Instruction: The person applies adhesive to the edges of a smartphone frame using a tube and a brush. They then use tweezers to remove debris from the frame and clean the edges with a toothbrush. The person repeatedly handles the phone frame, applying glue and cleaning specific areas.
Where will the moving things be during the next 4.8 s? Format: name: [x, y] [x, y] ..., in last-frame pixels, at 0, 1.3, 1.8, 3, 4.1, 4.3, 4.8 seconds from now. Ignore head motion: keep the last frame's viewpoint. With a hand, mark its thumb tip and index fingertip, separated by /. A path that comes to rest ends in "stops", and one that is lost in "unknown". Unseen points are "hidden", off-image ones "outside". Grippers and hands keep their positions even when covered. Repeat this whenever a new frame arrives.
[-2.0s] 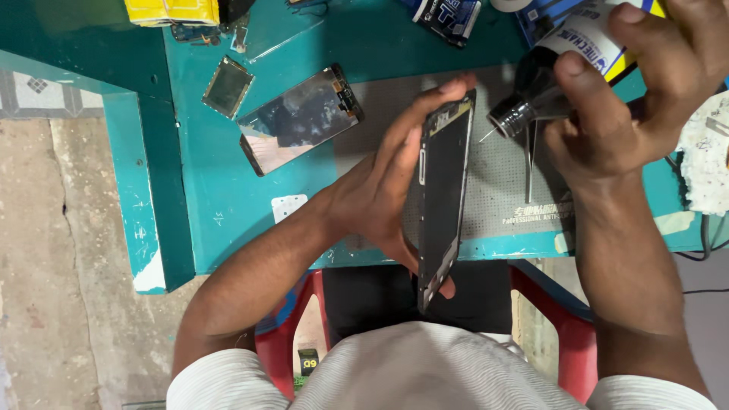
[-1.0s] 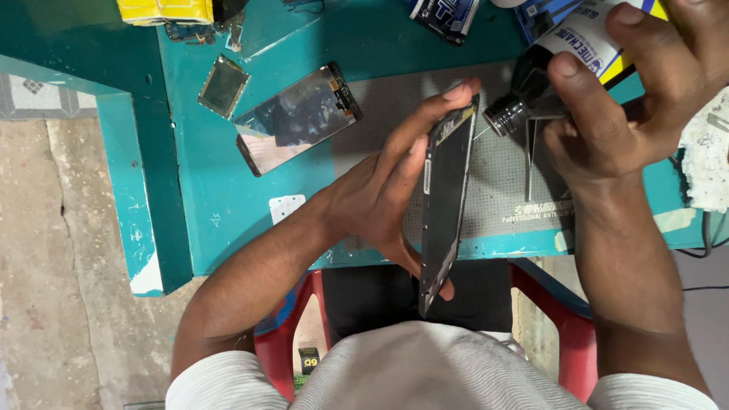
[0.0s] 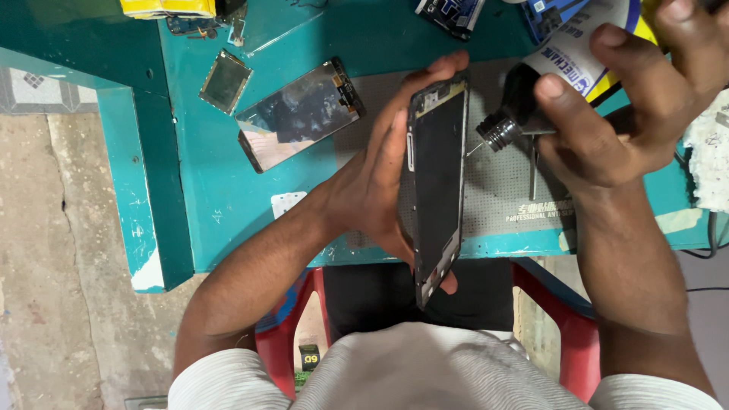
black smartphone frame: [437, 188] [420, 175] [414, 169] [359, 129] [434, 131] stops
black glue bottle with needle tip: [569, 68] [563, 74] [562, 81] [591, 93] [640, 70] stops
metal tweezers: [534, 166] [534, 166] [534, 166] [534, 166] [534, 166] [577, 132] [626, 152]
left hand: [452, 296]/[398, 121] [448, 289]/[375, 102] [445, 279]/[366, 78] [413, 223]/[272, 21] [423, 218]/[453, 87] [426, 218]/[450, 89] [433, 219]/[454, 86]
right hand: [529, 97]/[544, 106] [515, 105]/[529, 118] [514, 113]/[525, 129] [553, 112]/[595, 67] [512, 161]/[553, 143] [537, 159]/[550, 158] [526, 163]/[533, 150]

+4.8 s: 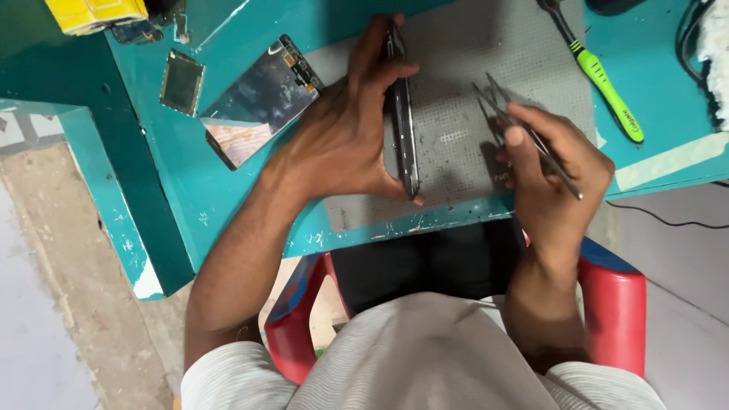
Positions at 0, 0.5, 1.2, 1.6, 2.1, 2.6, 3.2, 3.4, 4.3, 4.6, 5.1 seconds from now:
metal tweezers: [530, 137] [476, 193] [475, 197] [475, 197] [472, 189] [469, 188] [471, 182] [476, 163] [465, 116] [474, 182] [476, 191]
left hand: [419, 204]/[402, 62] [424, 198]/[406, 58] [426, 197]/[409, 58] [427, 200]/[410, 60] [423, 196]/[405, 58] [428, 197]/[409, 58] [422, 193]/[391, 13] [419, 193]/[378, 18] [417, 200]/[374, 22] stops
right hand: [512, 128]/[520, 112] [454, 195]/[465, 171] [445, 202]/[455, 182] [444, 201]/[455, 181] [441, 191]/[452, 170] [439, 188]/[448, 168] [433, 167]/[437, 144] [433, 162]/[437, 134] [426, 114]/[428, 89] [431, 160]/[432, 134] [433, 168]/[434, 148]

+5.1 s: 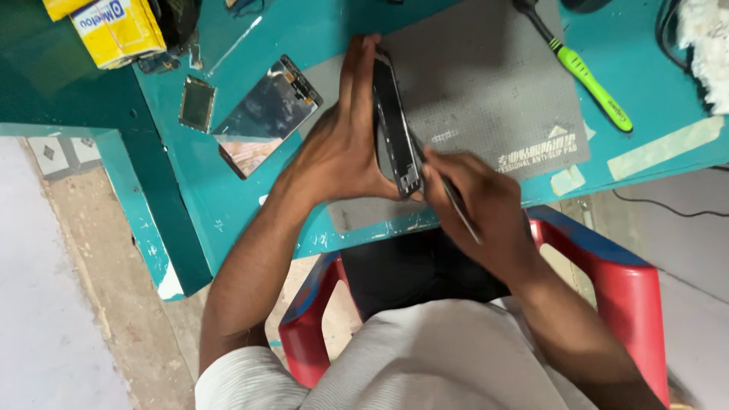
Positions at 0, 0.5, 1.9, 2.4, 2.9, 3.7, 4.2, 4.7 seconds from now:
black smartphone frame: [395, 123] [396, 122] [398, 125] [397, 126] [397, 124] [395, 126] [359, 146] [354, 156]
metal tweezers: [448, 188] [444, 181] [450, 190] [452, 239] [450, 243] [467, 258] [471, 140] [462, 126]
left hand: [417, 193]/[359, 39] [420, 196]/[364, 42] [425, 203]/[364, 42] [420, 207]/[365, 42] [418, 205]/[365, 42] [417, 207]/[362, 41] [409, 238]/[281, 83] [420, 247]/[267, 111]
right hand: [425, 170]/[426, 151] [424, 165]/[425, 143] [433, 174]/[430, 154] [437, 221]/[440, 203] [437, 231]/[442, 213] [453, 244]/[459, 222] [486, 164]/[464, 130] [584, 85]/[584, 49]

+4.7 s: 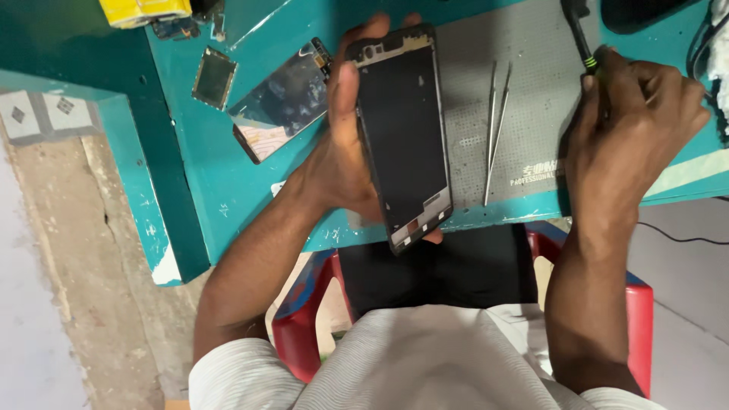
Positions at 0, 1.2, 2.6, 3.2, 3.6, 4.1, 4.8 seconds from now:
black smartphone frame: [402, 137] [422, 156] [411, 171] [414, 166] [416, 166] [419, 166] [419, 160]
green and black toothbrush: [591, 66] [521, 168] [495, 219] stops
left hand: [441, 239]/[346, 71] [451, 253]/[368, 80] [439, 280]/[349, 106] [442, 275]/[348, 101] [442, 264]/[349, 99] [443, 249]/[355, 92] [425, 263]/[353, 93]
right hand: [595, 101]/[602, 68] [516, 162]/[520, 139] [495, 199]/[480, 196] [490, 223]/[465, 184] [489, 228]/[458, 176] [489, 230]/[465, 181] [495, 226]/[469, 180]

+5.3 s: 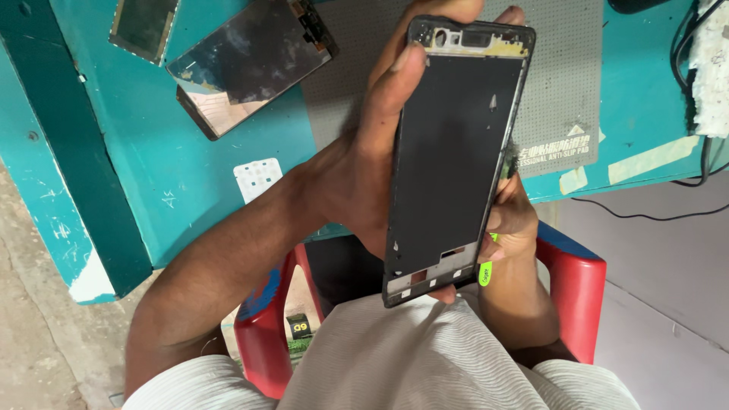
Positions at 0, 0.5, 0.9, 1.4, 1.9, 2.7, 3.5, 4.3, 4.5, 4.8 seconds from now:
black smartphone frame: [454, 159] [460, 157] [453, 155] [454, 161] [451, 154] [448, 150] [447, 146] [453, 151] stops
green and black toothbrush: [496, 219] [499, 212] [498, 209] [502, 206] [521, 216] [519, 217] [517, 205] stops
left hand: [430, 283]/[396, 65] [454, 230]/[404, 63] [442, 248]/[398, 66] [429, 259]/[417, 84] [425, 253]/[410, 87] [432, 245]/[415, 98] [428, 242]/[423, 95] [431, 241]/[436, 115] stops
right hand: [487, 222]/[458, 158] [488, 212]/[466, 193] [496, 206]/[469, 192] [492, 203]/[483, 209] [512, 206]/[488, 194] [491, 205]/[485, 183] [476, 192]/[477, 180] [485, 187]/[477, 177] [477, 193]/[476, 178] [474, 190]/[475, 177]

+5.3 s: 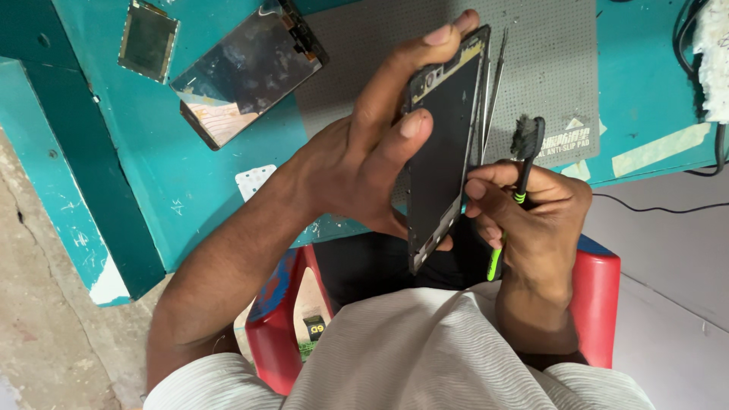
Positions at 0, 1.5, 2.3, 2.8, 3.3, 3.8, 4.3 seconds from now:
black smartphone frame: [444, 148] [443, 149] [443, 150] [440, 152] [443, 159] [444, 170] [433, 163]
green and black toothbrush: [517, 200] [515, 199] [515, 201] [517, 209] [508, 186] [503, 188] [496, 228]
left hand: [428, 238]/[411, 134] [431, 237]/[419, 138] [431, 236]/[415, 135] [432, 242]/[409, 125] [443, 253]/[420, 134] [444, 263]/[423, 147] [450, 264]/[396, 114]
right hand: [476, 183]/[474, 175] [475, 183]/[475, 177] [476, 188]/[474, 186] [472, 189]/[477, 172] [492, 185]/[507, 152] [492, 170]/[506, 141] [482, 210]/[490, 184]

